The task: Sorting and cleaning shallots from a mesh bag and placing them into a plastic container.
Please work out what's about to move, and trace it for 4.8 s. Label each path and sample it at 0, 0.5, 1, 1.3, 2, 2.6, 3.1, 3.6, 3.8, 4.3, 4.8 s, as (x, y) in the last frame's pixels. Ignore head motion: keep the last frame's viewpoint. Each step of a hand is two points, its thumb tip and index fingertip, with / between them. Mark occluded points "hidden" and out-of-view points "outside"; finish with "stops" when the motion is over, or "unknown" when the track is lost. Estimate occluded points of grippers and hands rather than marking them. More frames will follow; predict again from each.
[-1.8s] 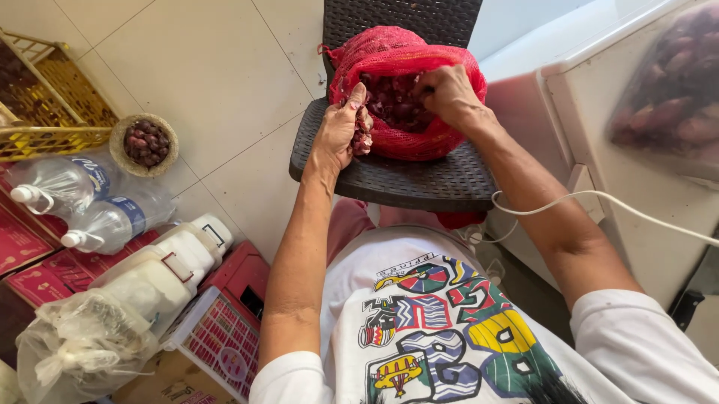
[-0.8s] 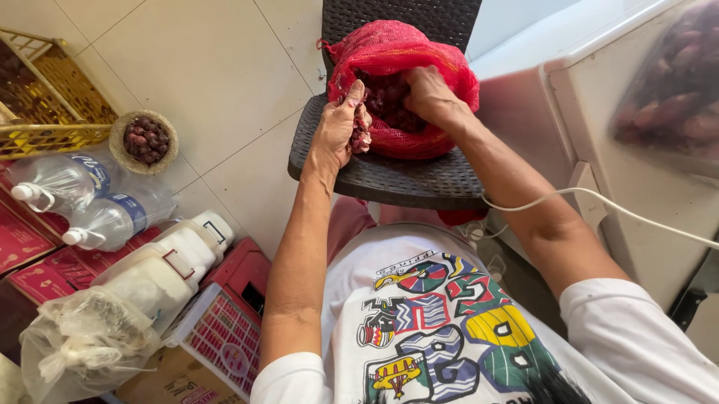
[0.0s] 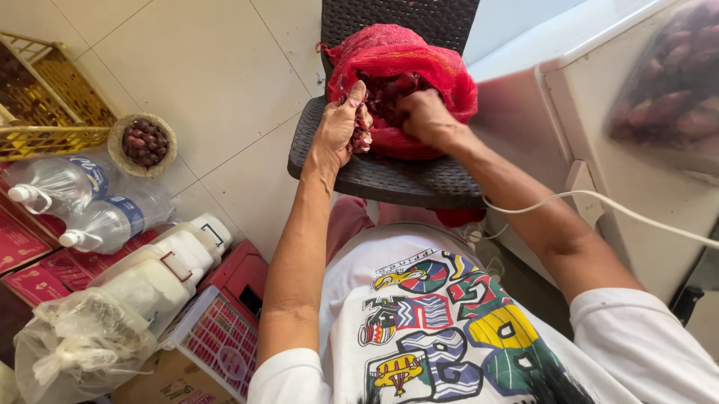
bunch of dry shallot skins: (362, 128) (398, 121) (396, 121) (395, 119) (359, 129) (362, 131) (361, 132) (363, 134) (361, 136) (392, 116) (404, 115)
left hand: (360, 79)/(366, 104) (390, 70)/(405, 90) (388, 74)/(401, 80) (384, 72)/(399, 85) (347, 87)/(357, 118) (351, 89)/(360, 120) (350, 90)/(360, 121) (351, 89)/(360, 121) (350, 90)/(360, 121) (380, 68)/(385, 99) (391, 68)/(408, 88)
right hand: (411, 124)/(393, 110) (408, 105)/(399, 93) (409, 115)/(395, 104) (411, 115)/(401, 103) (429, 74)/(415, 65) (397, 131)/(379, 92) (400, 124)/(386, 108) (419, 128)/(397, 105) (417, 131)/(404, 119) (435, 100)/(426, 92) (427, 111)/(404, 87)

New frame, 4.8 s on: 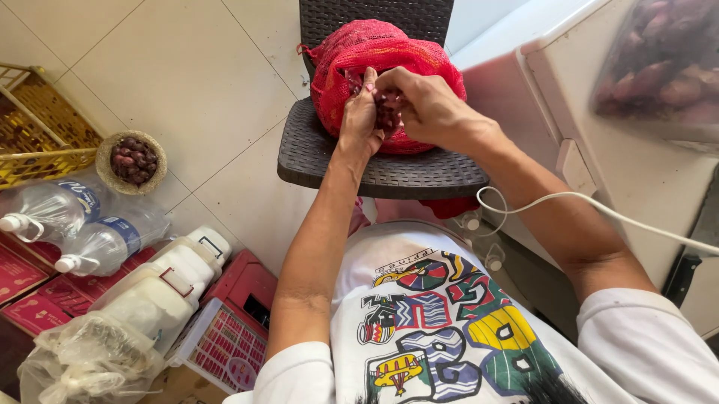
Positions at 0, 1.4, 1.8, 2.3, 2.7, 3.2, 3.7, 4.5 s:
bunch of dry shallot skins: (385, 116) (359, 139) (354, 140) (354, 139) (356, 137) (357, 137) (382, 122) (387, 120)
left hand: (368, 69)/(388, 88) (342, 89)/(352, 119) (338, 91)/(349, 122) (336, 89)/(346, 120) (338, 88)/(348, 119) (339, 90)/(349, 120) (362, 78)/(382, 100) (373, 59)/(384, 88)
right hand: (406, 111)/(380, 88) (437, 85)/(417, 78) (412, 116)/(419, 101) (415, 92)/(409, 84) (418, 78)/(409, 57) (425, 72)/(419, 69) (402, 100)/(399, 94) (389, 100)/(388, 89)

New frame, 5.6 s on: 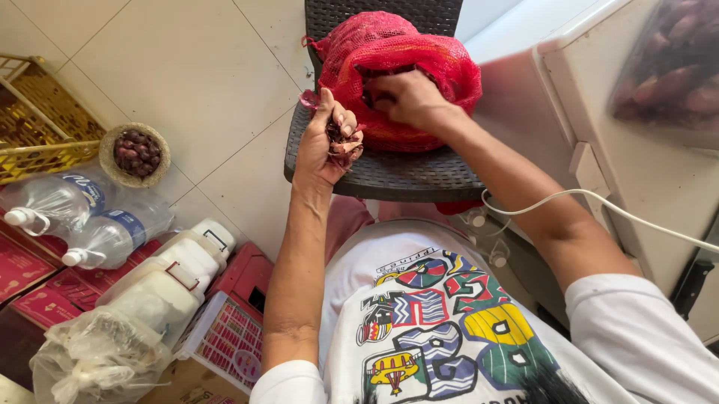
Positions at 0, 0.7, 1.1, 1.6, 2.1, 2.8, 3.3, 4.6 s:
handful of shallots: hidden hidden (407, 114) (413, 113) (420, 112) (409, 104) (445, 120) hidden
left hand: (317, 91)/(336, 120) (313, 92)/(332, 120) (318, 90)/(337, 120) (316, 91)/(336, 120) (320, 88)/(338, 118) (317, 87)/(336, 116) (320, 87)/(336, 116) (327, 80)/(341, 112)
right hand: (379, 100)/(367, 87) (362, 92)/(363, 90) (388, 93)/(387, 93) (365, 104)/(365, 103) (413, 94)/(397, 93) (457, 47)/(394, 58) (441, 90)/(431, 91) outside

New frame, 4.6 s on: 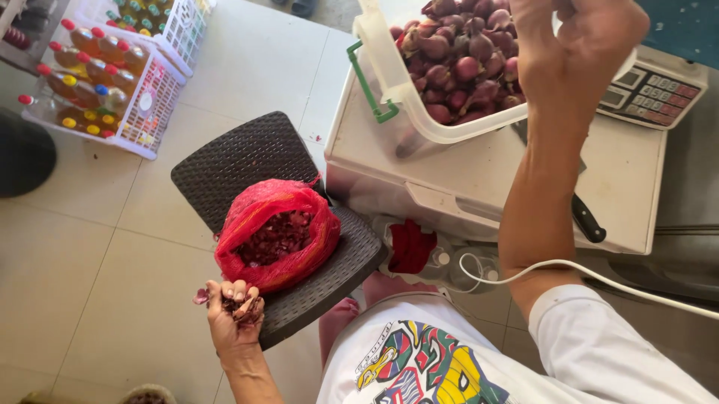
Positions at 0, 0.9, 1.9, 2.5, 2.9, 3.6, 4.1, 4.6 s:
left hand: (205, 282)/(228, 297) (208, 289)/(232, 300) stops
right hand: outside/(512, 1) (290, 256)/(265, 248) (279, 210)/(276, 206) (241, 239)/(254, 239) (246, 236)/(247, 229) (270, 208)/(282, 210) (260, 212)/(270, 213) (284, 217)/(280, 212)

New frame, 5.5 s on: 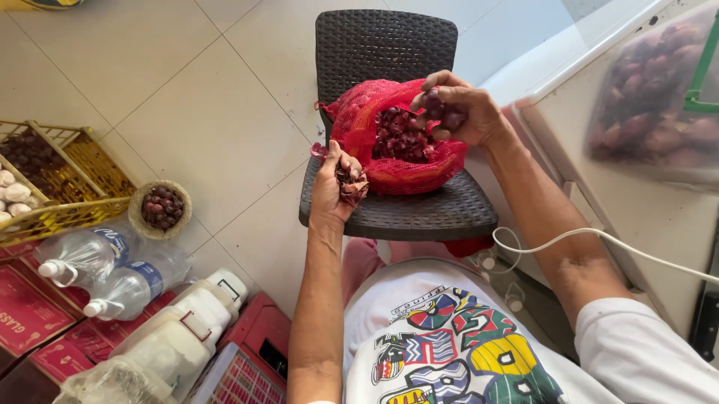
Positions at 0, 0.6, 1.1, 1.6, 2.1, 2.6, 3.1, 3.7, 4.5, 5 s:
bunch of dry shallot skins: (351, 184) (350, 186) (353, 183) (354, 185) (350, 185) (343, 183) (329, 186) (335, 184) stops
handful of shallots: (442, 113) (439, 129) (438, 140) (431, 140) (442, 141) outside hidden hidden hidden hidden
left hand: (327, 142)/(342, 165) (326, 143)/(340, 167) (329, 141)/(344, 165) (330, 142)/(346, 166) (329, 141)/(342, 165) (327, 139)/(338, 164) (313, 144)/(324, 169) stops
right hand: (439, 91)/(429, 83) (414, 135)/(422, 135) (423, 115)/(417, 124) (444, 102)/(415, 119) (493, 91)/(427, 109) outside outside (360, 131)/(341, 110) (356, 132)/(357, 124) (395, 156)/(372, 141)

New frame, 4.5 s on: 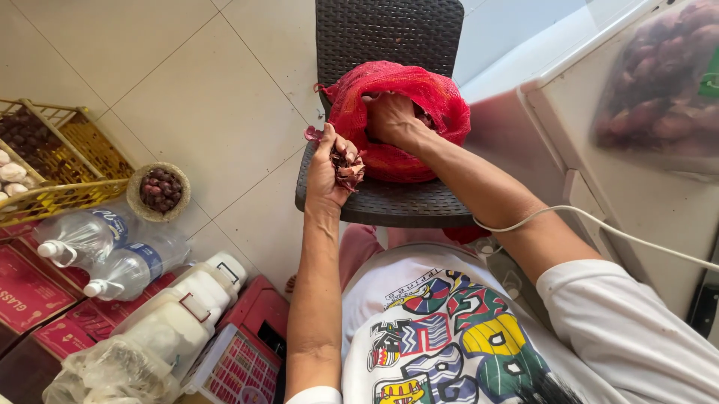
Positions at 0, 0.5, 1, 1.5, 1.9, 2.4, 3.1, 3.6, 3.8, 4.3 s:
handful of shallots: hidden hidden hidden (409, 136) (409, 134) (407, 131) (405, 127) (437, 115) (448, 110) hidden
right hand: (366, 113)/(367, 104) (407, 139)/(384, 122) (377, 121)/(371, 118) (388, 133)/(395, 116) (417, 104)/(393, 108) (371, 102)/(367, 93) (385, 114)/(384, 97) (442, 86)/(431, 88) (441, 94)/(440, 88) (406, 118)/(417, 113)

